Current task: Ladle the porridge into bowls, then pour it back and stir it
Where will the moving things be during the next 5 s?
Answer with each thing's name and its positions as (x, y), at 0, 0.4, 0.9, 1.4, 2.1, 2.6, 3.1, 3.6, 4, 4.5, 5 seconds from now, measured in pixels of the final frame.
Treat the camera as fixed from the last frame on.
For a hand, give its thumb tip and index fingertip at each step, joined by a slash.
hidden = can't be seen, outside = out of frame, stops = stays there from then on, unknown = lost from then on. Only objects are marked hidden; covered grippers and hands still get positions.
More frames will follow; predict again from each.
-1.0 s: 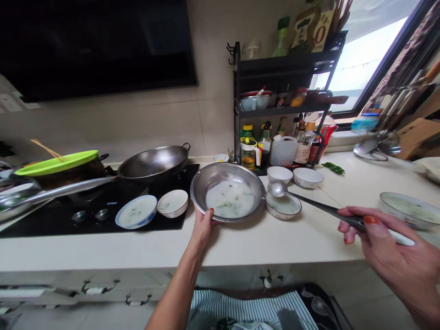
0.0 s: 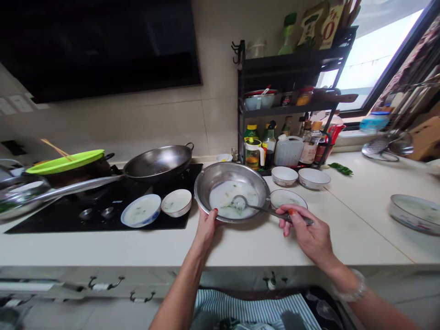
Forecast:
long-handled metal ladle: (267, 211) (276, 207) (279, 206) (283, 203) (286, 204) (287, 201) (288, 201) (288, 202) (294, 201) (321, 198) (344, 210)
right hand: (291, 210)/(282, 209) (298, 204)/(290, 204) (303, 197)/(295, 199) (307, 195)/(298, 197) (311, 195)/(302, 197) (312, 193)/(303, 193) (311, 193)/(303, 194) (312, 193)/(304, 194) (320, 192)/(312, 193) (353, 192)/(344, 191) (381, 218)/(365, 213)

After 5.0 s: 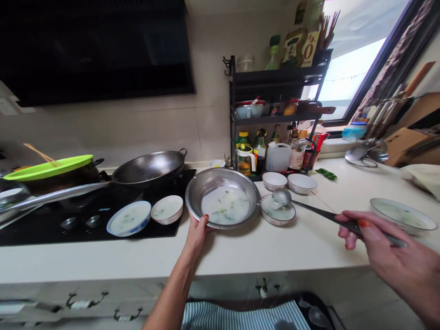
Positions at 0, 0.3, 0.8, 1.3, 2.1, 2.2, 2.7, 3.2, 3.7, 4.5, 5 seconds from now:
long-handled metal ladle: (324, 214) (317, 228) (295, 211) (257, 214) (270, 209) (271, 210) (273, 210) (308, 206) (320, 219) (277, 215) (259, 215)
right hand: (355, 220)/(343, 216) (345, 255)/(328, 245) (324, 212)/(315, 211) (274, 212)/(266, 210) (290, 202)/(283, 202) (291, 202)/(285, 202) (294, 202)/(287, 202) (336, 201)/(330, 200) (346, 239)/(332, 229) (310, 217)/(302, 215) (278, 216)/(269, 214)

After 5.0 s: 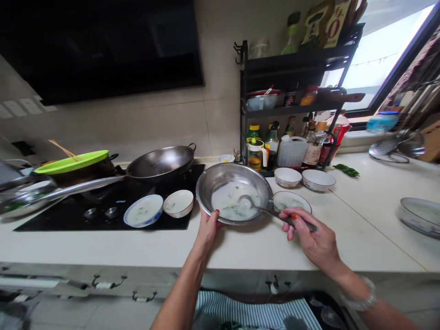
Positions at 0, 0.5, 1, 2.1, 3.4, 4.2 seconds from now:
long-handled metal ladle: (273, 213) (284, 209) (285, 210) (320, 205) (265, 215) (261, 212)
left hand: (219, 211)/(207, 195) (218, 211)/(208, 195) (219, 211)/(208, 195) (219, 211)/(209, 195) (218, 210)/(209, 195) (220, 210)/(214, 205)
right hand: (295, 214)/(285, 212) (305, 204)/(297, 204) (309, 204)/(300, 204) (355, 203)/(347, 202) (290, 246)/(266, 236) (291, 228)/(274, 213)

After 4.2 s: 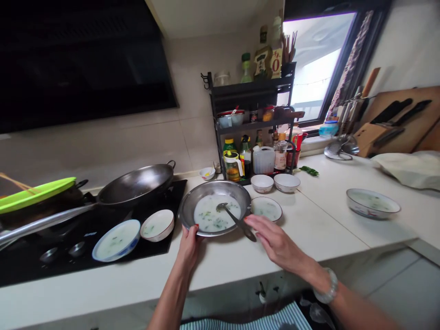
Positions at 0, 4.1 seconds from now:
right hand: (263, 232)/(247, 220) (312, 203)/(322, 203)

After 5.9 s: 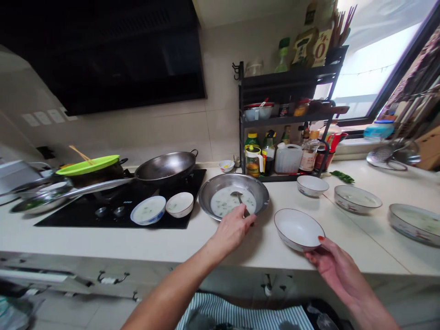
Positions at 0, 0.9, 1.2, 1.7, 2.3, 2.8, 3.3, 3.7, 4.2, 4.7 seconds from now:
long-handled metal ladle: (243, 205) (218, 199) (215, 200) (212, 201) (215, 191) (221, 188) (229, 186) (259, 203) (268, 220) (271, 215)
white dark-rimmed bowl: (299, 230) (300, 231) (295, 231) (290, 226) (284, 218) stops
left hand: (251, 221)/(256, 218) (207, 192)/(208, 194) (202, 192)/(204, 194) (194, 192)/(198, 192) (196, 184)/(199, 183) (203, 179)/(206, 179) (211, 176)/(214, 176) (247, 189)/(247, 195) (257, 223)/(268, 221) (266, 223)/(265, 220)
right hand: (314, 238)/(316, 238) (315, 238)/(314, 239) (309, 236)/(310, 238) (304, 231)/(304, 232) (297, 221)/(297, 224) stops

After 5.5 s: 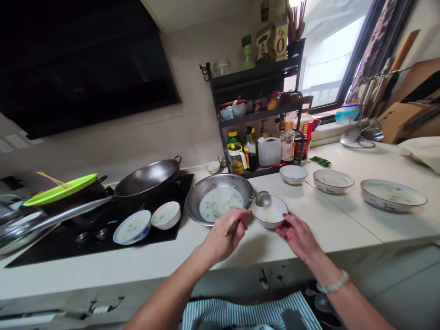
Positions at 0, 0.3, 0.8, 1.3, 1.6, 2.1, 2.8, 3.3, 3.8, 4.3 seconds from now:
long-handled metal ladle: (247, 211) (225, 200) (193, 207) (194, 205) (194, 203) (196, 201) (202, 198) (228, 195) (248, 219) (223, 200)
left hand: (242, 222)/(251, 219) (210, 199)/(215, 198) (191, 205)/(193, 206) (185, 203)/(188, 201) (182, 201)/(187, 200) (184, 198)/(188, 197) (189, 193)/(194, 193) (215, 190)/(219, 190) (241, 228)/(253, 227) (206, 200)/(211, 197)

